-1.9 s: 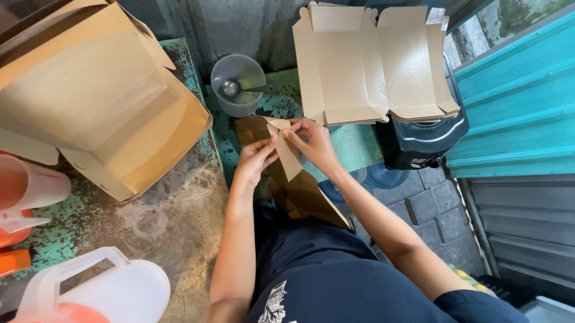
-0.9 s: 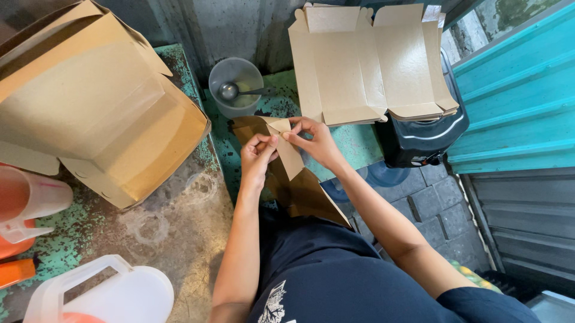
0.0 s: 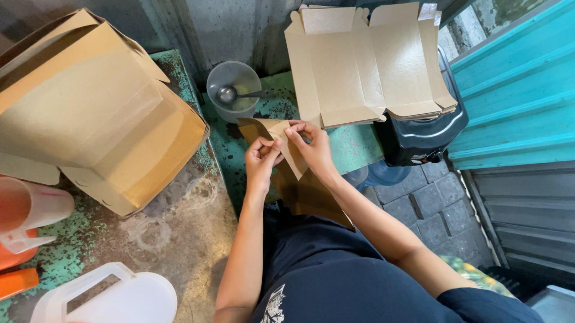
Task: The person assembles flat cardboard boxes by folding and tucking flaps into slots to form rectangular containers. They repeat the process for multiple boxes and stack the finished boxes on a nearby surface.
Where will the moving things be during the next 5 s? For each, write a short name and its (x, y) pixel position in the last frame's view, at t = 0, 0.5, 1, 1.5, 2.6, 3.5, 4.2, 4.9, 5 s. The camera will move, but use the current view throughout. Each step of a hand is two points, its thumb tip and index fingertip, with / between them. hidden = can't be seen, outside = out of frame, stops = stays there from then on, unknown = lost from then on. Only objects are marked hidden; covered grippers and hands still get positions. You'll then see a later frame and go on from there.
brown cardboard takeout box: (294, 170) (295, 167) (297, 170) (292, 168) (290, 168) (290, 165) (285, 156) (298, 173) (302, 172)
left hand: (278, 142)/(274, 147) (281, 139)/(275, 147) (277, 139)/(272, 144) (267, 138)/(264, 137) (291, 154)/(290, 146) (292, 148)/(291, 138) (254, 133)/(256, 125) (283, 157)/(285, 159) (289, 160)/(292, 157)
right hand: (288, 130)/(289, 132) (290, 128)/(290, 134) (287, 136)/(289, 137) (306, 167)/(303, 165) (302, 148)/(306, 143) (299, 149)/(298, 129) (326, 184)/(326, 167) (319, 158)/(317, 155) (320, 157)/(315, 147)

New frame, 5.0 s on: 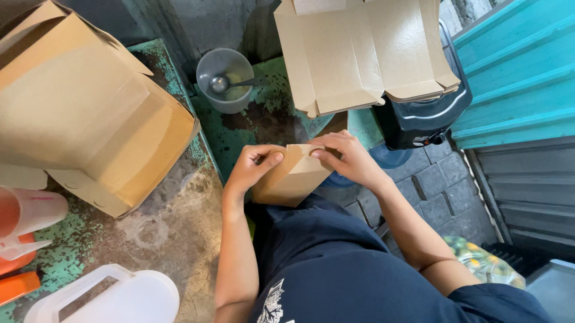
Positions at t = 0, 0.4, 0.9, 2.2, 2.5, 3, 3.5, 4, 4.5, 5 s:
brown cardboard takeout box: (295, 169) (294, 177) (277, 185) (260, 127) (261, 127) (262, 128) (261, 129) (258, 121) stops
left hand: (280, 156)/(285, 153) (277, 171)/(278, 170) (290, 204)/(281, 203) (286, 142)/(288, 144) (287, 143)/(289, 145) (287, 144)/(286, 148) (288, 149)/(282, 150) (287, 148)/(284, 148) (289, 146)/(289, 150) (290, 147)/(288, 153)
right hand: (312, 153)/(307, 143) (306, 163)/(302, 148) (296, 165)/(268, 147) (294, 153)/(297, 152) (296, 150)/(299, 153) (298, 150)/(300, 155) (297, 149)/(301, 153) (293, 153)/(298, 158) stops

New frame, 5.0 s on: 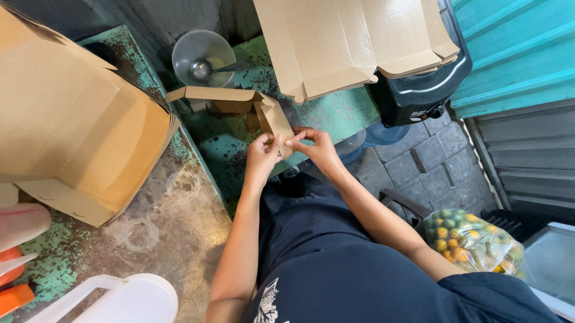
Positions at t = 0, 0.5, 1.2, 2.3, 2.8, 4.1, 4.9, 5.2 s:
brown cardboard takeout box: (249, 109) (253, 115) (259, 129) (263, 133) (266, 127) (268, 140) (284, 172) (297, 169)
left hand: (281, 135)/(280, 141) (276, 135)/(270, 132) (279, 141)/(277, 143) (281, 143)/(274, 138) (288, 140)/(281, 134) (290, 130)/(293, 133) (295, 202)/(295, 178) (286, 202)/(288, 187)
right hand: (286, 142)/(290, 142) (283, 156)/(294, 153) (287, 131)/(289, 135) (288, 136)/(291, 140) (294, 138)/(300, 142) (300, 135)/(298, 127) (276, 119)/(260, 101) (298, 115)/(298, 122)

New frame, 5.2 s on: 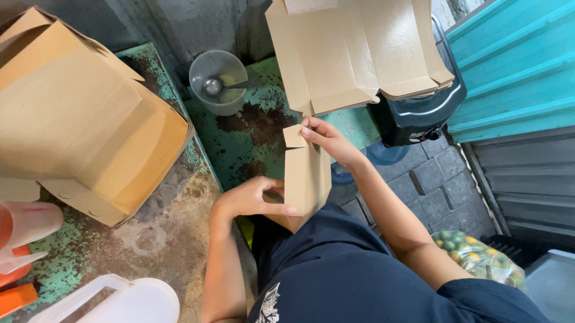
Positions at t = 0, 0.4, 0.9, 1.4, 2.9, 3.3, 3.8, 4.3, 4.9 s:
brown cardboard takeout box: (301, 181) (288, 162) (290, 167) (291, 169) (294, 153) (295, 155) (293, 154) stops
left hand: (290, 212)/(292, 198) (281, 153)/(282, 149) (286, 151)/(288, 144) (287, 151)/(287, 146) (292, 145)/(291, 148) (298, 149)/(294, 152) (299, 150)/(298, 147) stops
right hand: (304, 131)/(303, 136) (315, 151)/(315, 152) (311, 152)/(308, 153) (316, 150)/(313, 150) (316, 149)/(316, 137) (312, 146)/(312, 138) stops

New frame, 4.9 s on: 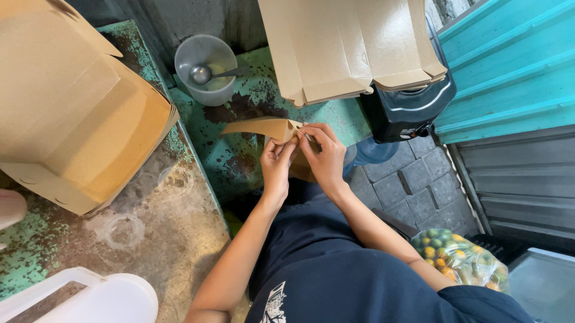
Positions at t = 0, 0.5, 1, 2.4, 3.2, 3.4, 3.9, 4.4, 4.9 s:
brown cardboard takeout box: (283, 144) (284, 144) (283, 143) (258, 138) (297, 162) (314, 147) (302, 142) (300, 136) (299, 135)
left hand: (293, 141)/(291, 139) (284, 138)/(295, 134) (285, 140)/(295, 136) (219, 131)/(226, 136) (261, 164)/(265, 158) (283, 145)/(287, 146) (293, 151)/(295, 148) (299, 161)/(299, 159) (299, 162)/(298, 160)
right hand: (302, 135)/(302, 130) (300, 139)/(301, 132) (298, 143)/(297, 133) (315, 129)/(306, 120) (319, 167)/(322, 154) (314, 164)/(318, 155) (305, 164)/(308, 158) (305, 169)/(309, 166) (304, 170)/(309, 169)

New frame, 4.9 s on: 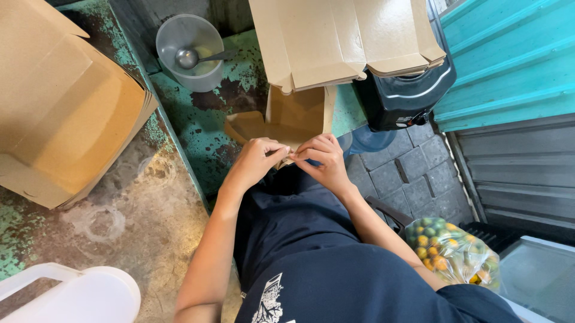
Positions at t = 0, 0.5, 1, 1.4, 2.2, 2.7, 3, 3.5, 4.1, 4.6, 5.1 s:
brown cardboard takeout box: (287, 123) (288, 123) (287, 124) (291, 124) (286, 126) (295, 125) (294, 127) (291, 129) (290, 127) (296, 131) (294, 140)
left hand: (288, 151)/(287, 149) (291, 151)/(289, 150) (290, 150)/(290, 148) (293, 153)/(293, 150) (291, 151)/(294, 148) (298, 155)/(297, 154) (298, 155)/(298, 154) (295, 153)/(296, 150) (297, 151)/(296, 148) (295, 145)/(295, 145) (287, 132)/(281, 116)
right hand: (292, 159)/(298, 158) (296, 159)/(297, 157) (298, 161)/(297, 156) (300, 162)/(301, 158) (301, 159)/(302, 155) (303, 164)/(308, 161) (303, 165)/(307, 162) (304, 165)/(303, 160) (304, 161)/(302, 156) (306, 149)/(306, 145) (293, 151)/(294, 148)

